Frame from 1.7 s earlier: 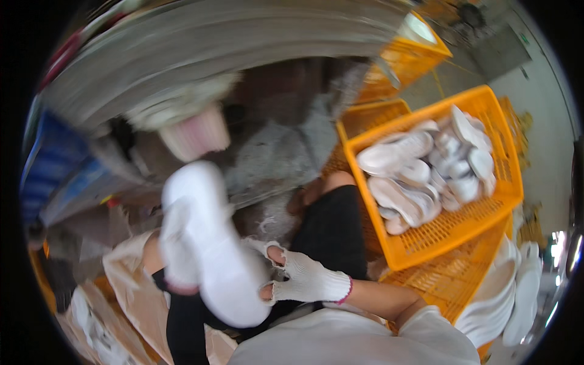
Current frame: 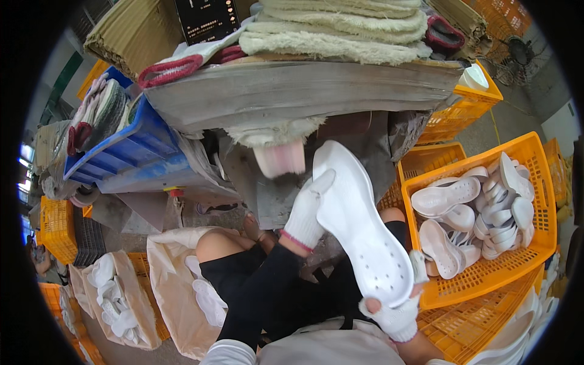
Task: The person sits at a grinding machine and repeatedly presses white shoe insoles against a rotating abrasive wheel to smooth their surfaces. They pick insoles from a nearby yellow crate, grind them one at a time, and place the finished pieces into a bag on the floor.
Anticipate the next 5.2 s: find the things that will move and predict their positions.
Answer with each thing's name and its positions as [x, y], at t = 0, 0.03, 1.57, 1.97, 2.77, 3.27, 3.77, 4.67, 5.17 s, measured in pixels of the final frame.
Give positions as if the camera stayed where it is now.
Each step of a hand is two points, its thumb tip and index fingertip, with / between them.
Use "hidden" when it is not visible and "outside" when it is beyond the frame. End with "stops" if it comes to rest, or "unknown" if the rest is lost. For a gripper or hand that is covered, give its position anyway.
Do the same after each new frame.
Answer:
white shoe insole: [360, 226] [360, 221] [328, 171] [313, 202] [322, 176] [327, 231] [314, 199] [314, 180] [324, 203]
left hand: [325, 179]/[336, 174] [325, 172]/[338, 168] [294, 185]/[297, 178] [286, 236]/[294, 228] [286, 166]/[317, 165] [288, 197]/[313, 205] [290, 171]/[314, 177] [286, 162]/[306, 162] [277, 193]/[312, 187]
right hand: [376, 280]/[406, 229] [362, 285]/[396, 230] [362, 161]/[359, 151] [333, 182]/[351, 145] [300, 199]/[310, 199] [337, 292]/[341, 280] [289, 188]/[300, 180] [283, 198]/[295, 184] [320, 245]/[328, 225]

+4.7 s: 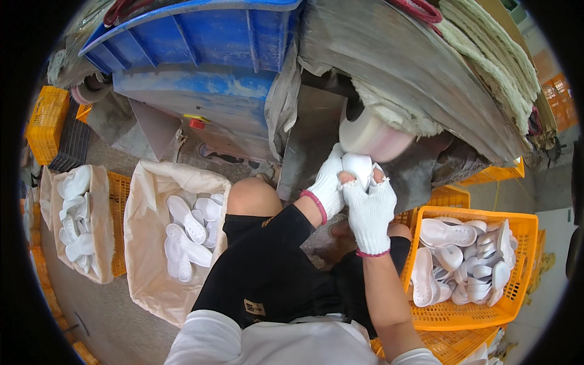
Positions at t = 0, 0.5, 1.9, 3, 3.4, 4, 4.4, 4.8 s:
white shoe insole: [357, 171] [359, 196] [354, 217] hidden hidden hidden hidden hidden
white shoe insole: [448, 234] [448, 234] [448, 234] [415, 262] [394, 270] [407, 238] [374, 154] [354, 202]
left hand: [341, 141]/[362, 150] [322, 168]/[353, 176] [325, 136]/[363, 146] [380, 272]/[370, 227] [393, 282]/[400, 239] [393, 185]/[395, 177] [338, 160]/[337, 148] [374, 185]/[363, 178]
right hand: [342, 177]/[354, 168] [351, 236]/[363, 219] [355, 264]/[370, 232] [402, 299]/[421, 270] [411, 241]/[406, 240] [396, 309]/[432, 277] [410, 175]/[426, 159] [395, 158]/[397, 158]

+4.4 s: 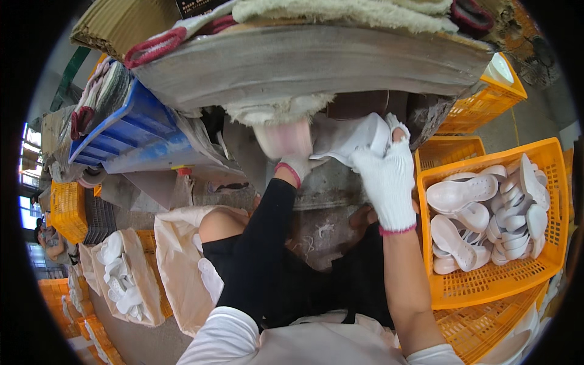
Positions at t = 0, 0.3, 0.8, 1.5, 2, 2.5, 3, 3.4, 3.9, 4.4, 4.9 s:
white shoe insole: [342, 139] [330, 196] [371, 167] [320, 173] [334, 210] [326, 184] [316, 206] [314, 178] [315, 183] [316, 163] [324, 194]
left hand: [318, 157]/[315, 145] [339, 173]/[334, 168] [347, 131]/[353, 134] [293, 214]/[298, 204] [293, 152]/[319, 157] [292, 148]/[331, 157] [292, 168]/[317, 178] [294, 152]/[322, 154] [292, 138]/[315, 144] [289, 142]/[318, 140] [291, 173]/[333, 175]
right hand: [361, 152]/[381, 126] [350, 138]/[360, 135] [373, 192]/[385, 159] [348, 144]/[361, 129] [342, 239]/[347, 224] [317, 215]/[328, 218] [323, 263]/[328, 241] [286, 169]/[302, 158] [303, 220]/[313, 204] [290, 169]/[310, 161] [333, 231]/[345, 212]

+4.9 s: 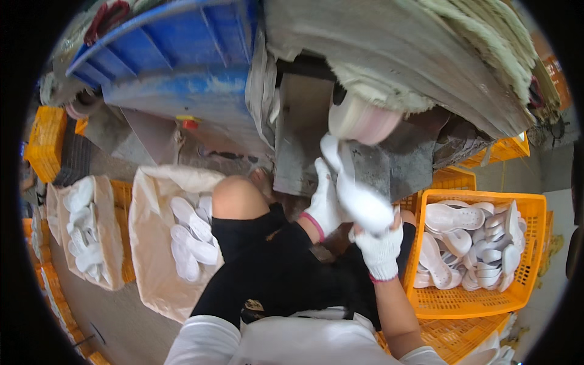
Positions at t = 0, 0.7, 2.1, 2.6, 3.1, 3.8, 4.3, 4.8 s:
white shoe insole: [354, 187] [363, 215] [321, 213] hidden hidden hidden hidden [195, 252]
white shoe insole: [454, 217] [454, 217] [454, 217] [450, 218] [465, 244] [391, 160] [349, 190] [402, 164]
left hand: [321, 157]/[360, 170] [340, 173]/[371, 187] [313, 146]/[333, 141] [190, 199]/[195, 190] [321, 242]/[320, 223] [358, 131]/[366, 132] [367, 169]/[365, 166] [384, 135]/[389, 139]
right hand: [357, 225]/[371, 209] [350, 290]/[366, 260] [328, 278]/[341, 250] [474, 225]/[482, 218] [474, 255]/[482, 233] [412, 192]/[439, 160] [390, 136]/[394, 136] [413, 194]/[423, 170]

